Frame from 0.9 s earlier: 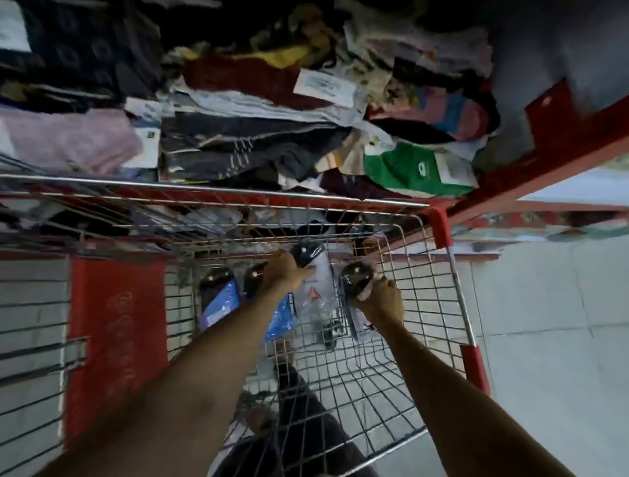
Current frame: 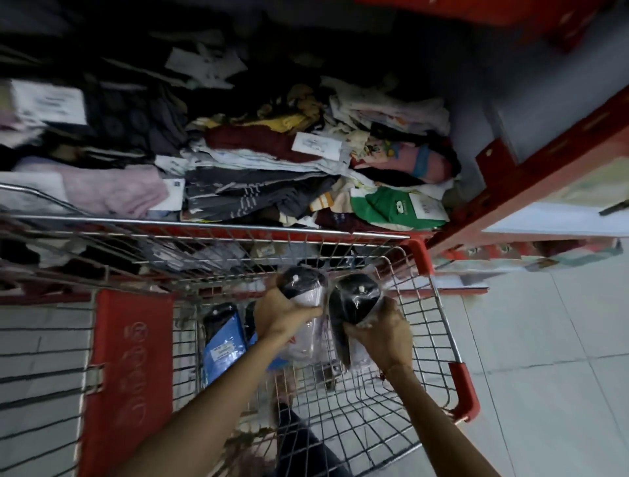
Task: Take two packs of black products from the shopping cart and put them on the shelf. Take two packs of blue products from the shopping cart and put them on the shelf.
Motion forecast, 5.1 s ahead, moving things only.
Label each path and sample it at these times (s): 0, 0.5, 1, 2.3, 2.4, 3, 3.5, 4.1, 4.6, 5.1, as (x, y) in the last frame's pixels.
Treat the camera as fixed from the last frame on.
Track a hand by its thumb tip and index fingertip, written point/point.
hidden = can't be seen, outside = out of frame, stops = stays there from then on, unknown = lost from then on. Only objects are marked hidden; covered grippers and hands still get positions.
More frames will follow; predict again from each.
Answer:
black and grey Reebok sock pack: (303, 311) (240, 251) hidden outside stops
black and grey Reebok sock pack: (357, 317) (349, 242) outside outside stops
blue and black Jockey sock pack: (223, 342) (223, 342) (223, 342) (223, 342) (223, 342) (223, 342) (225, 341) (236, 343) (223, 336) (167, 250)
blue and black Jockey sock pack: (261, 334) (261, 334) (261, 334) (261, 334) (261, 334) (261, 334) (263, 333) (270, 332) (279, 321) (261, 253)
left hand: (322, 307)/(295, 290) (284, 245)/(205, 197) unknown
right hand: (337, 323)/(377, 306) (328, 257)/(400, 218) unknown

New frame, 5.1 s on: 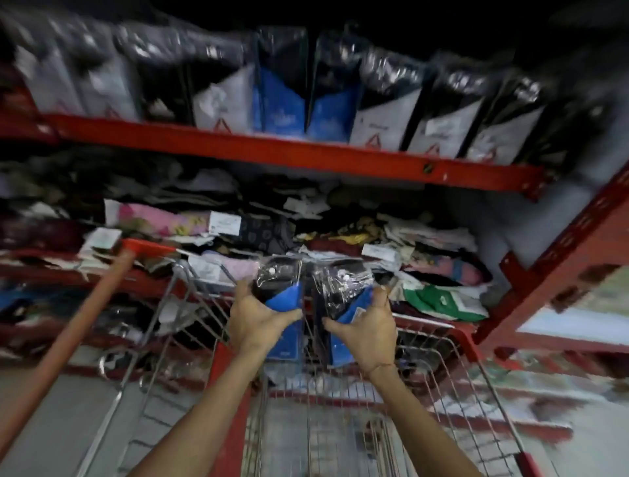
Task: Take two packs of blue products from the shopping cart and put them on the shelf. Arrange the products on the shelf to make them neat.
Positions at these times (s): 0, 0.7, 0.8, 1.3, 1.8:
blue and black Jockey sock pack: (279, 308) (260, 19) (265, 4) (274, 54) (268, 43)
blue and black Jockey sock pack: (345, 311) (364, 15) (359, 7) (329, 47) (335, 60)
left hand: (303, 308)/(259, 282) (296, 68)/(228, 27) (300, 60)/(235, 18) (306, 96)/(247, 63) (328, 97)/(304, 10)
right hand: (322, 318)/(371, 287) (323, 60)/(406, 37) (318, 54)/(401, 30) (306, 82)/(366, 61) (343, 99)/(369, 63)

